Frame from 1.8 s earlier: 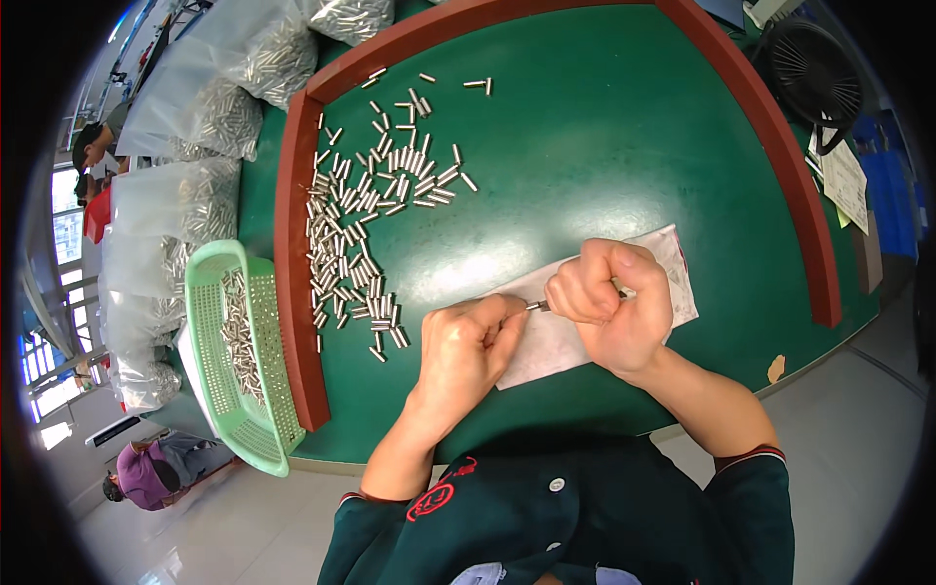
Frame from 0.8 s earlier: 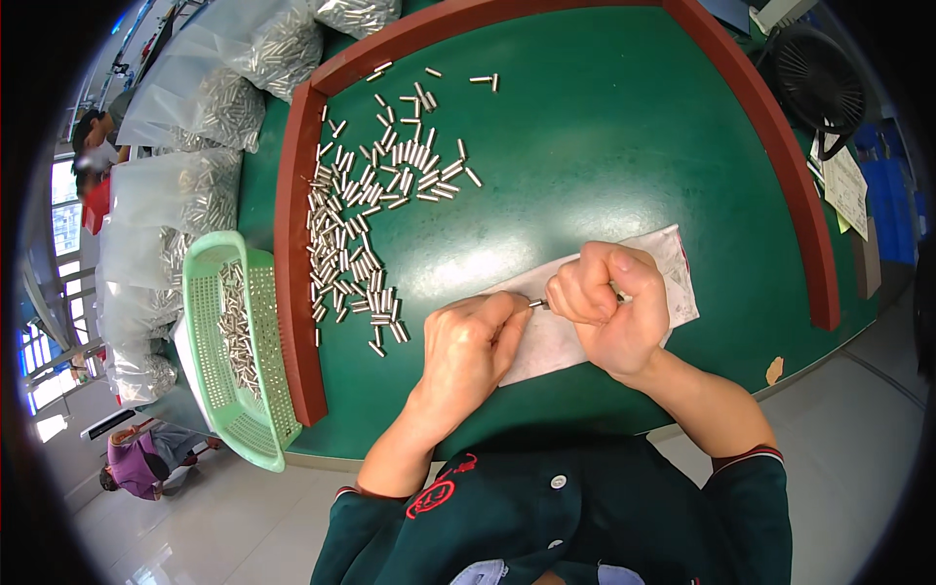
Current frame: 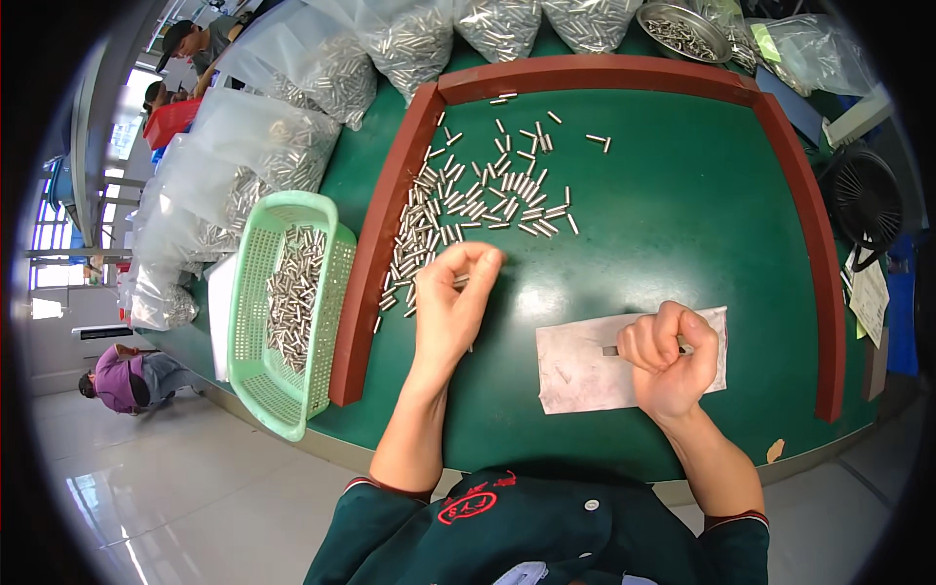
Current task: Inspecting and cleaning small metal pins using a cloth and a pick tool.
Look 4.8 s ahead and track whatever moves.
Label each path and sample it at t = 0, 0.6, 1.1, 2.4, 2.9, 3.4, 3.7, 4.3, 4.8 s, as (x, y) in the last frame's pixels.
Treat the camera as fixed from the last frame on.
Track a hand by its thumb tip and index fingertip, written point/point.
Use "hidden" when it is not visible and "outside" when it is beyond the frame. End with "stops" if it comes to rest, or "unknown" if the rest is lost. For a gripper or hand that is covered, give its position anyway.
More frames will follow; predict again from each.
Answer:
small metal pin: hidden hidden (585, 327) (594, 353) (592, 354) (579, 336) (573, 323) hidden hidden
left hand: (494, 257)/(497, 266) (502, 249)/(497, 255) (577, 337)/(583, 328) (581, 359)/(574, 354) (579, 359)/(569, 360) (574, 339)/(575, 340) (566, 317)/(583, 313) (200, 317)/(208, 303) (446, 243)/(443, 232)

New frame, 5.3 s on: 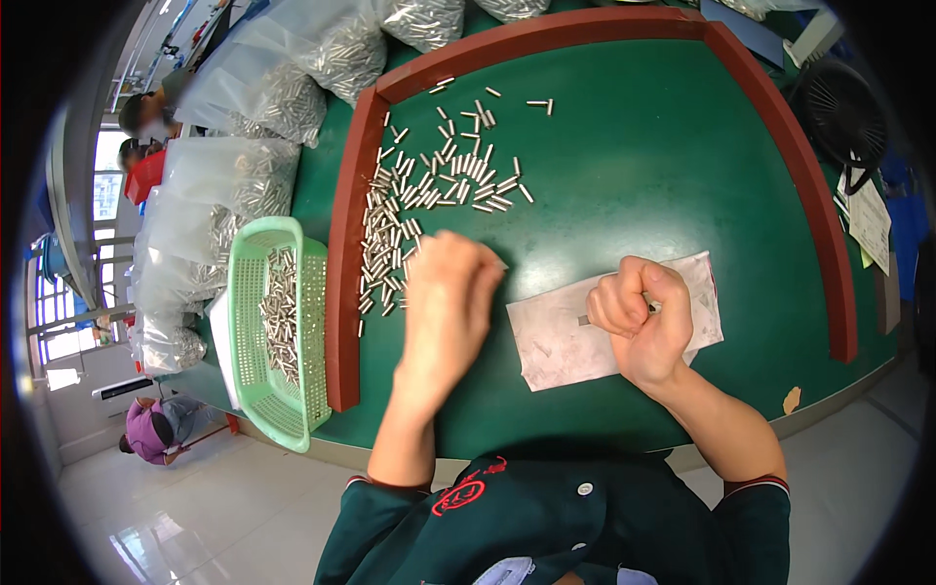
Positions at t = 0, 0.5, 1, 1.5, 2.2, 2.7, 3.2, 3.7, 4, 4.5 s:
left hand: (484, 271)/(482, 268) (549, 329)/(548, 322) (551, 328)/(547, 321) (549, 328)/(548, 323) (550, 328)/(547, 323) (551, 328)/(548, 325) (547, 314)/(550, 306) (476, 271)/(496, 293) (396, 250)/(391, 249) (412, 232)/(402, 232)

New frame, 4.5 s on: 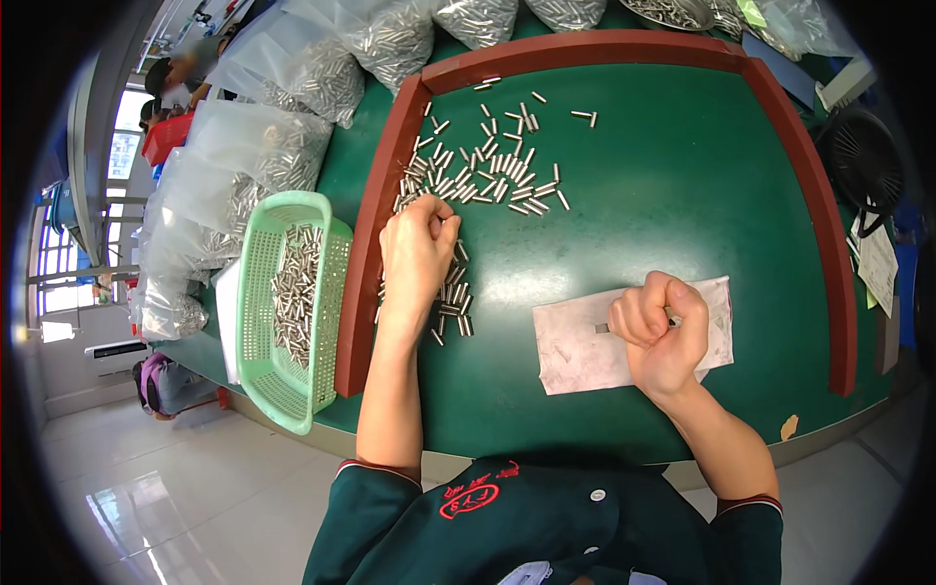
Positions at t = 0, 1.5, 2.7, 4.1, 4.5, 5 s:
flat metal pick tool: (603, 329) (607, 332) (624, 322) (626, 322) (622, 330) (612, 327)
left hand: (449, 222)/(438, 221) (566, 341)/(563, 337) (563, 332)/(559, 323) (520, 257)/(516, 251) (568, 350)/(572, 336) (563, 332)/(562, 327)
right hand: (663, 289)/(661, 330) (666, 291)/(658, 337) (698, 284)/(682, 334) (695, 282)/(683, 331) (690, 282)/(677, 331) (667, 286)/(657, 333)

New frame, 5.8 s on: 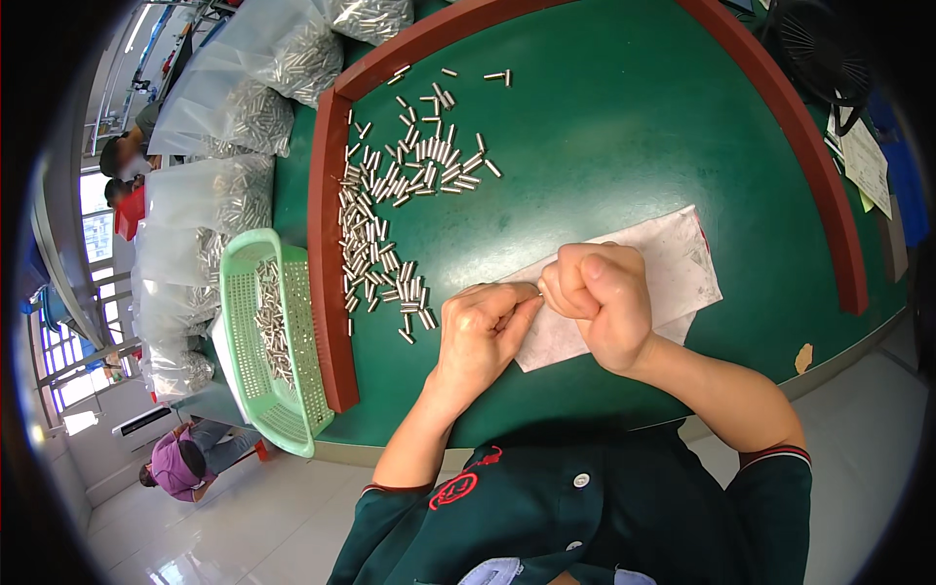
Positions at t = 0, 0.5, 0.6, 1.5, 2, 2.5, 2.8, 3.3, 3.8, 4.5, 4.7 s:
flat metal pick tool: (544, 294) (560, 304) (564, 307) (572, 303) (570, 302) (575, 295) (575, 298) (571, 295) (566, 294) (559, 296) (558, 297)
left hand: (528, 303)/(526, 298) (527, 300)/(524, 295) (527, 295)/(520, 294) (389, 286)/(401, 298) (416, 264)/(410, 265) (520, 312)/(514, 303) (552, 307)/(526, 295) unknown
right hand: (580, 263)/(593, 304) (560, 249)/(574, 293) (572, 226)/(588, 277) (644, 213)/(649, 273) (640, 217)/(644, 277) (641, 211)/(646, 273) (629, 220)/(634, 280) (619, 221)/(626, 279) (606, 225)/(618, 279) (579, 260)/(591, 304) (590, 255)/(602, 302)

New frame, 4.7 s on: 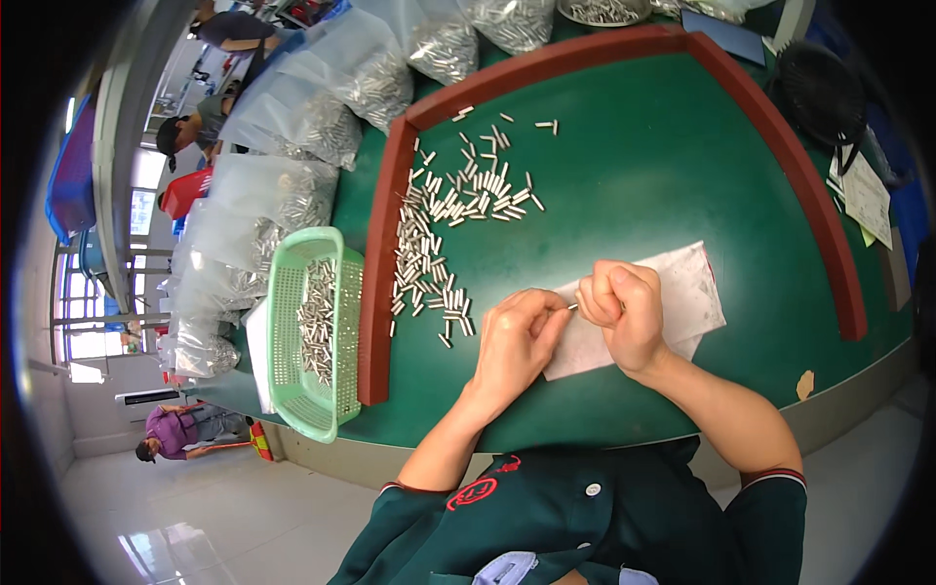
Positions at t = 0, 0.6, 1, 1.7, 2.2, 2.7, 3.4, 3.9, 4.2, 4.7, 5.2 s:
small metal pin: (572, 307) (498, 278) hidden hidden hidden hidden hidden hidden hidden hidden hidden
small metal pin: hidden hidden hidden (573, 316) (574, 318) (576, 318) (568, 312) (547, 297) hidden hidden hidden
left hand: (554, 316)/(552, 314) (485, 274)/(504, 268) (453, 240)/(444, 236) (557, 324)/(554, 319) (554, 326)/(553, 321) (558, 327)/(554, 322) (556, 321)/(549, 320) (535, 295)/(554, 286) (472, 272)/(478, 300) (452, 279)/(443, 280) (551, 313)/(534, 313)
right hand: (607, 273)/(616, 315) (616, 254)/(625, 301) (618, 257)/(628, 301) (632, 252)/(635, 302) (628, 257)/(632, 303) unknown

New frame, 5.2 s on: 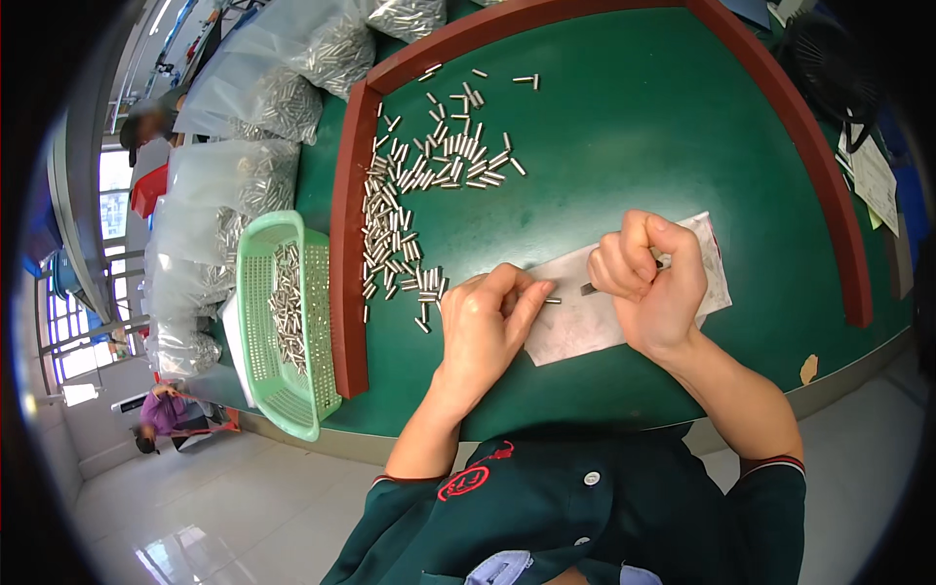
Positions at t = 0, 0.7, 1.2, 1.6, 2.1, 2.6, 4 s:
flat metal pick tool: (589, 288) (569, 296) (559, 293) (568, 295) (570, 293) (570, 295) hidden
small metal pin: (553, 300) (555, 300) (554, 295) (498, 267) hidden hidden hidden
small metal pin: hidden hidden hidden hidden hidden (449, 288) (557, 306)
left hand: (540, 290)/(522, 290) (542, 308)/(530, 307) (543, 304)/(534, 302) (485, 260)/(509, 254) (397, 251)/(421, 279) (447, 296)/(434, 297) (542, 316)/(534, 312)
right hand: (648, 217)/(650, 274) (618, 234)/(621, 288) (609, 244)/(616, 296) (640, 237)/(639, 289) stops

